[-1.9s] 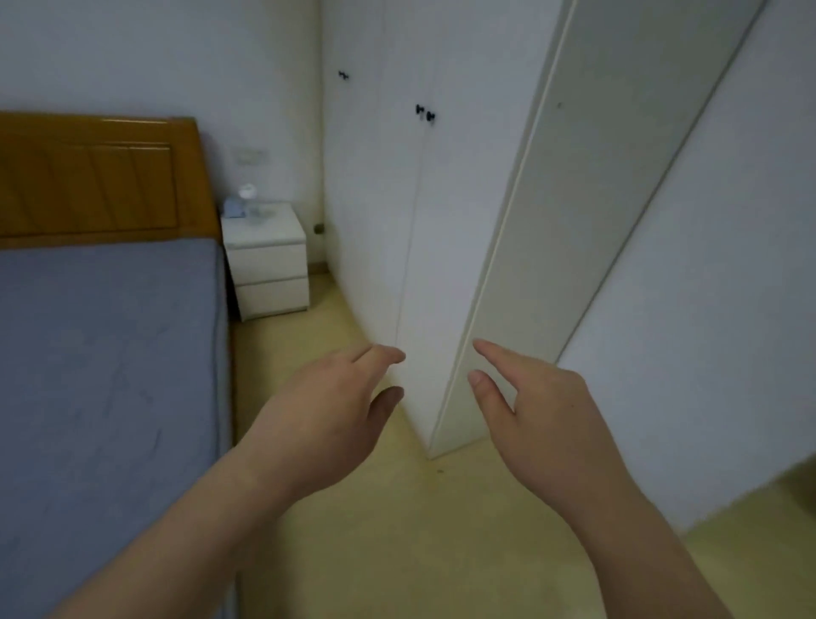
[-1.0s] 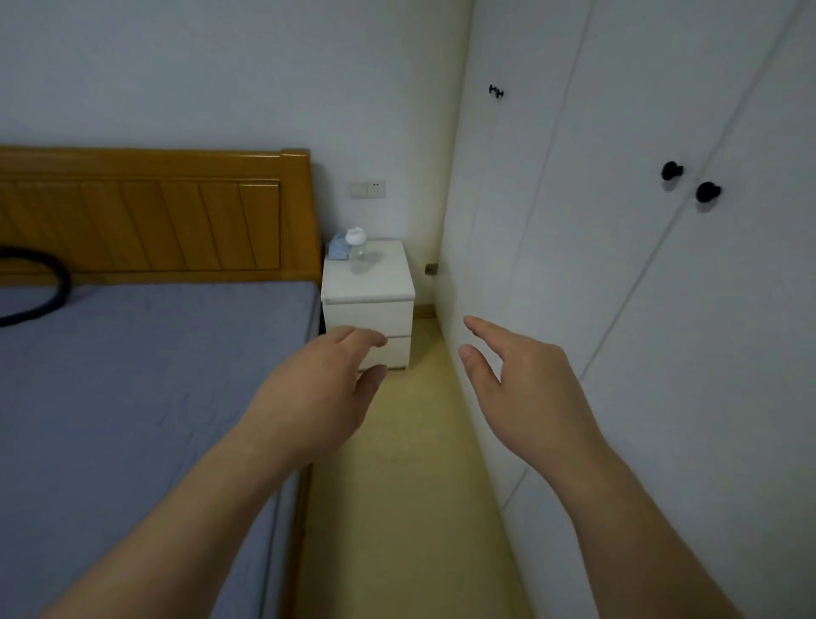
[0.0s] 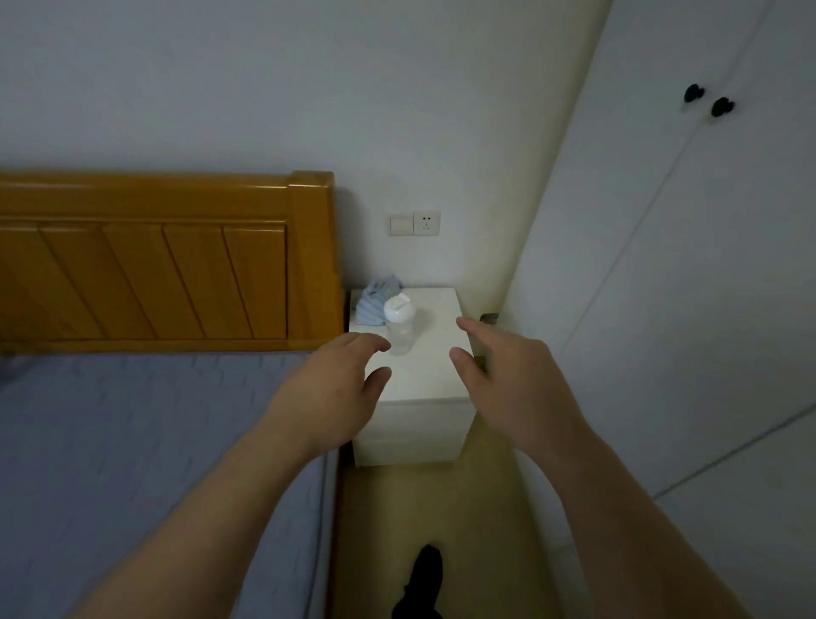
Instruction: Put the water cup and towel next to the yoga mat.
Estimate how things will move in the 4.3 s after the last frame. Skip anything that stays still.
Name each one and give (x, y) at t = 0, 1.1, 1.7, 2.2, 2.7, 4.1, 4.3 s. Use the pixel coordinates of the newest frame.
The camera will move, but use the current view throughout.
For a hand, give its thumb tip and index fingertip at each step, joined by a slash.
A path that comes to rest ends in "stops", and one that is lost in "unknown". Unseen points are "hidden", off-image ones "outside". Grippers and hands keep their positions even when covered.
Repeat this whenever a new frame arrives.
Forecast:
blue striped towel: (375, 301) (375, 301) (385, 296) (382, 320) (408, 282) (657, 207) (744, 235)
clear water cup with white lid: (400, 323) (400, 323) (396, 321) (396, 322) (434, 283) (744, 207) outside
left hand: (389, 365)/(390, 337) (377, 292)/(381, 285) (380, 318)/(398, 295) (379, 306)/(375, 306) (411, 260)/(415, 254) (718, 184)/(726, 163) outside
right hand: (456, 347)/(459, 311) (387, 312)/(404, 279) (390, 322)/(404, 296) (391, 324)/(405, 298) (418, 281)/(446, 258) (717, 140)/outside outside

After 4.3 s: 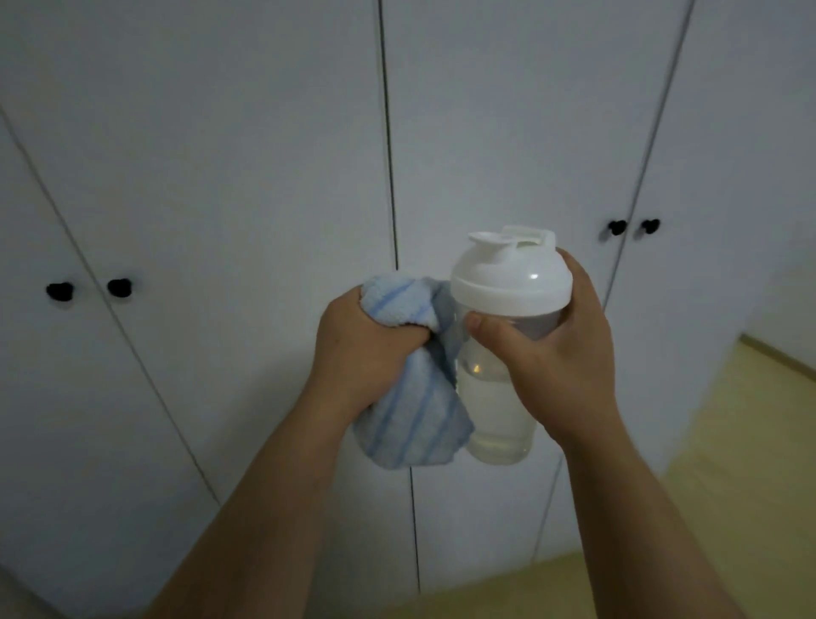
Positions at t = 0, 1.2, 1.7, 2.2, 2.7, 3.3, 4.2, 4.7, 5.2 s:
blue striped towel: (414, 376) outside outside outside outside outside hidden hidden hidden
clear water cup with white lid: (506, 345) outside outside outside outside outside hidden hidden hidden
left hand: (427, 321)/(413, 303) outside outside outside outside outside unknown
right hand: (472, 319)/(523, 250) outside outside outside outside unknown

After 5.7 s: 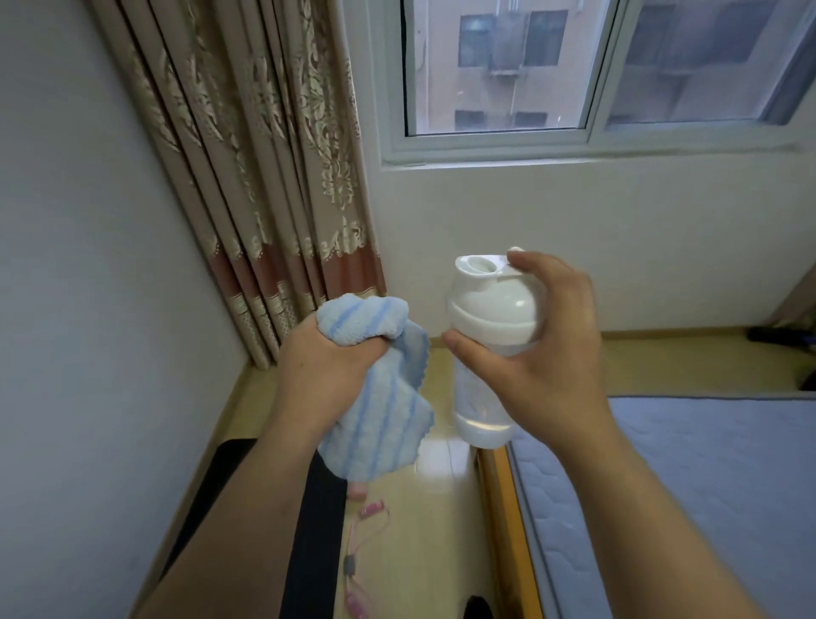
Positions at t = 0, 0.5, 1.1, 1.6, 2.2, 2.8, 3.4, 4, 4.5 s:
blue striped towel: (379, 387) (399, 251) (365, 187) (316, 180) (243, 222) (203, 275) (250, 344) (298, 383) (304, 394)
clear water cup with white lid: (490, 350) (486, 199) (409, 145) (347, 132) (252, 167) (188, 237) (216, 338) (255, 386) (257, 401)
left hand: (382, 339)/(368, 346) (405, 219)/(396, 216) (345, 152)/(351, 164) (292, 159)/(301, 167) (218, 213)/(221, 222) (195, 272)/(204, 284) (246, 348)/(246, 355) (296, 387)/(296, 395) (304, 395)/(303, 406)
right hand: (451, 341)/(511, 258) (462, 198)/(497, 151) (394, 146)/(413, 112) (335, 136)/(341, 104) (243, 170)/(230, 142) (182, 242)/(148, 222) (224, 341)/(198, 336) (265, 387)/(244, 389) (267, 400)/(246, 403)

